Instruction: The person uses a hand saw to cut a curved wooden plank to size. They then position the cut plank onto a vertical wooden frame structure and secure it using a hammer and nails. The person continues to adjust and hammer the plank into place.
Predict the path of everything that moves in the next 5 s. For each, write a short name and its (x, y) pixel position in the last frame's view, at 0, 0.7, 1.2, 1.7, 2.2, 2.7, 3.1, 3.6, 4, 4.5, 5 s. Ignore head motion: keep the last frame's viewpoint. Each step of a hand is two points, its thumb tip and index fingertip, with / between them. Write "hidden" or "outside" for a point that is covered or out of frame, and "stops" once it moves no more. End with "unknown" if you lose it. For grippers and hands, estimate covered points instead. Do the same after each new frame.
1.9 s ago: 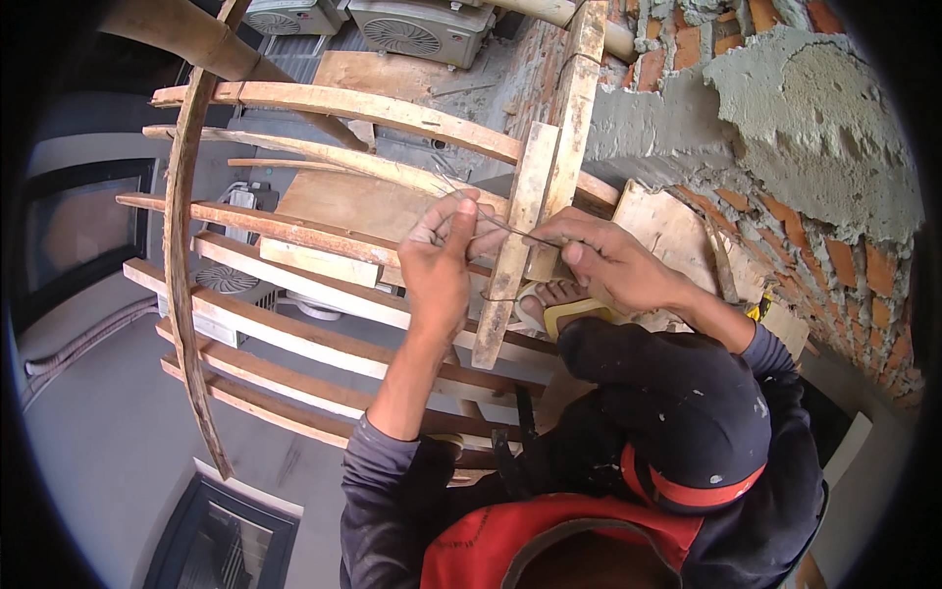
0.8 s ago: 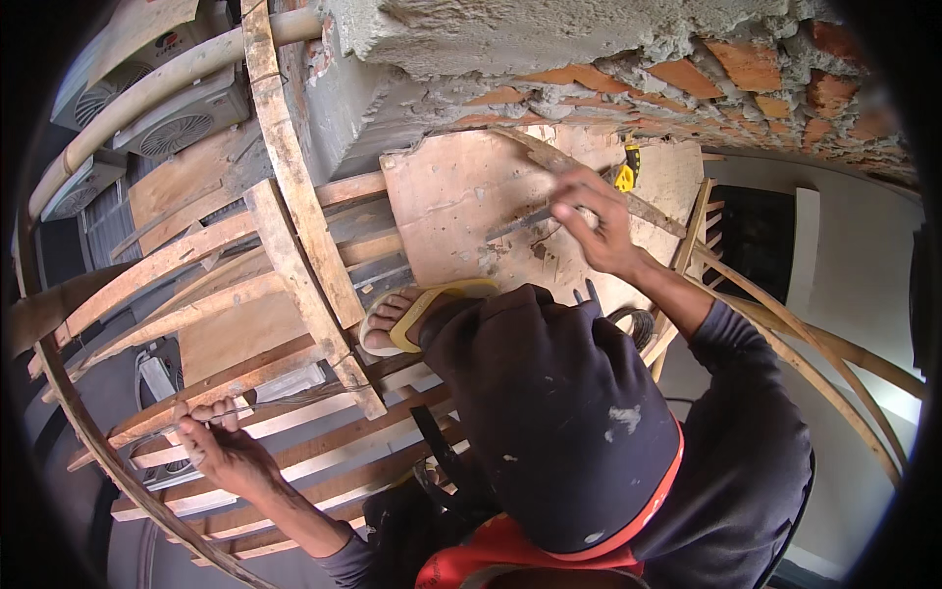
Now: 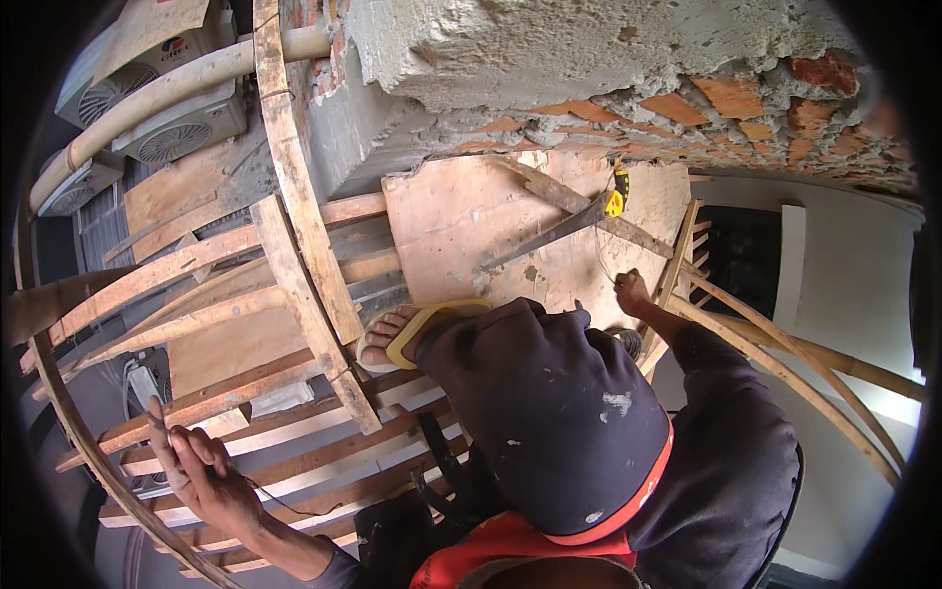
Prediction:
thin tie wire strands: (221, 468) (165, 404) (165, 401) (154, 409) (147, 439) (160, 401) (161, 356) (204, 344) (256, 328) (212, 419) (248, 418)
left hand: (170, 433)/(153, 399) (156, 412)/(147, 382) (167, 406)/(159, 383) (151, 413)/(144, 396) (147, 444)/(139, 429) (157, 412)/(150, 386) (163, 366)/(168, 338) (204, 342)/(207, 321) (267, 347)/(271, 357) (212, 444)/(209, 453) (255, 436)/(239, 438)
right hand: (615, 288)/(619, 289) (642, 237)/(650, 229) (604, 225)/(612, 216) (429, 282)/(405, 273) (339, 330)/(327, 334) (326, 308)/(306, 319) (328, 303)/(327, 313) (272, 307)/(232, 324) (285, 287)/(261, 301) (273, 353)/(261, 358) (277, 381)/(269, 380)

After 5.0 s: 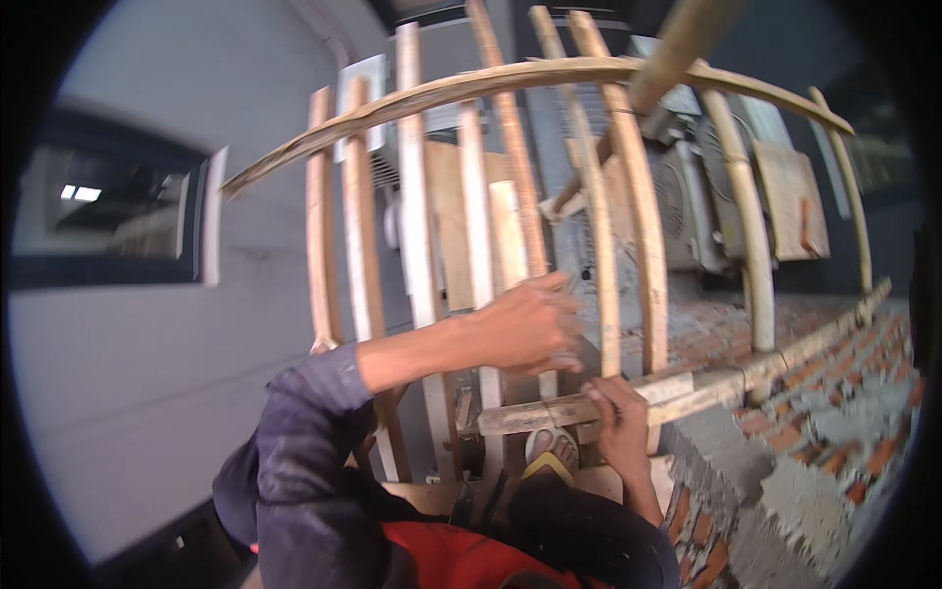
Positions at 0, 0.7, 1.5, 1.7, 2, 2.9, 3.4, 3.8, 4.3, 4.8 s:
thin tie wire strands: (577, 353) (554, 302) (588, 271) (590, 276) (526, 316) (491, 264) (487, 223) (397, 174) (436, 197) (432, 249)
left hand: (575, 366)/(572, 344) (546, 240)/(573, 243) (603, 191)/(602, 201) (621, 201)/(601, 231) (488, 270)/(493, 289) (448, 217)/(459, 238) (374, 240)/(383, 250) (338, 203)/(335, 206) (381, 228)/(385, 230) (394, 193)/(415, 201)
right hand: (599, 390)/(595, 379) (591, 411)/(583, 401) (592, 402)/(589, 400) (601, 387)/(598, 398) (603, 386)/(603, 392) (563, 313)/(556, 308) (547, 245)/(537, 236) (431, 182)/(432, 183) (482, 225)/(480, 234) (503, 317)/(481, 296)

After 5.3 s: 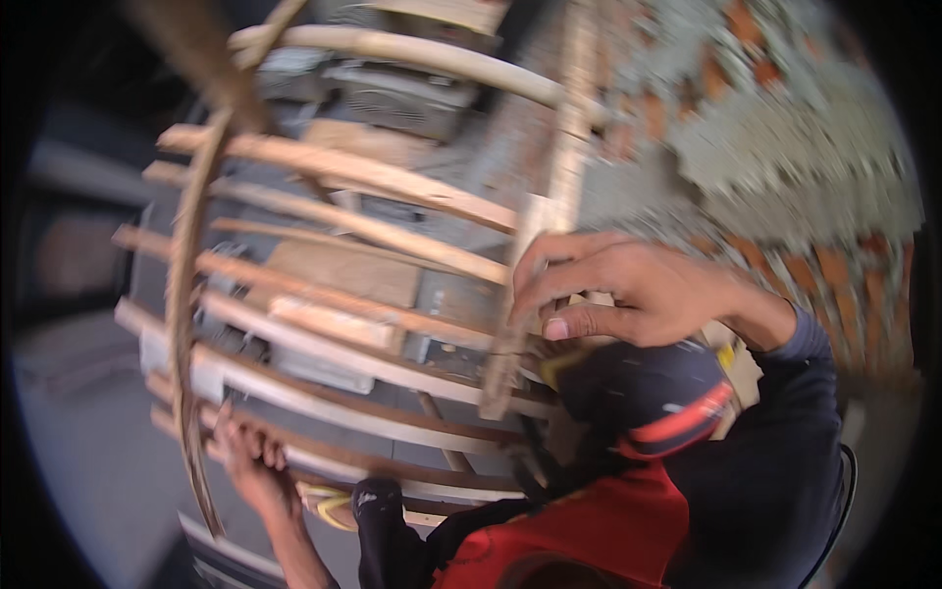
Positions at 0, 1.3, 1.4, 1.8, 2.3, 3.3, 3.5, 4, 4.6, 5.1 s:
thin tie wire strands: hidden (439, 311) (451, 308) (538, 283) (423, 230) hidden hidden outside hidden hidden
left hand: (224, 423)/(227, 403) (440, 311)/(444, 317) (488, 308)/(491, 312) (568, 269)/(559, 246) (457, 201)/(465, 195) unknown
right hand: (553, 331)/(531, 318) (689, 403)/(687, 398) (678, 372)/(673, 369) (625, 351)/(612, 332) (590, 324)/(579, 311) (913, 311)/(906, 265) unknown

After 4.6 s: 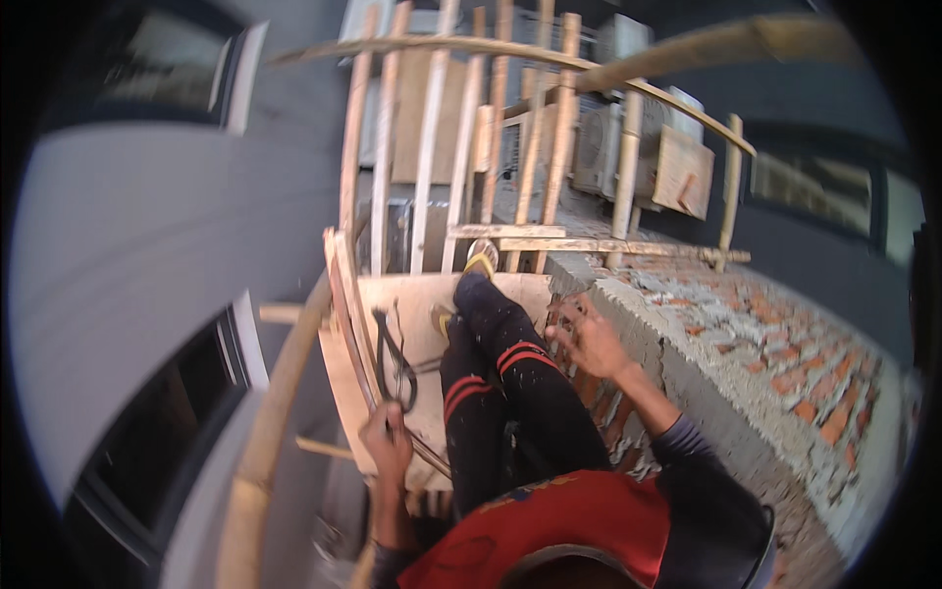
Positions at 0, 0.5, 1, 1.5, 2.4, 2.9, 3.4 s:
thin tie wire strands: (391, 424) (507, 373) (529, 234) (481, 250) (444, 268) (473, 312) (478, 333)
metal pincer pliers: (423, 367) (423, 367) (423, 367) (420, 371) (419, 372) (405, 350) (393, 380)
left hand: (395, 403)/(401, 404) (500, 370)/(494, 353) (389, 366)/(385, 363) (416, 368)/(419, 389) (423, 378)/(410, 374) (414, 359)/(397, 359) (407, 390)/(397, 383)
right hand: (548, 336)/(552, 304) (426, 382)/(417, 356) (488, 228)/(482, 198) (480, 265)/(487, 265) (453, 294)/(458, 292) (471, 317)/(472, 313) (469, 339)/(473, 334)

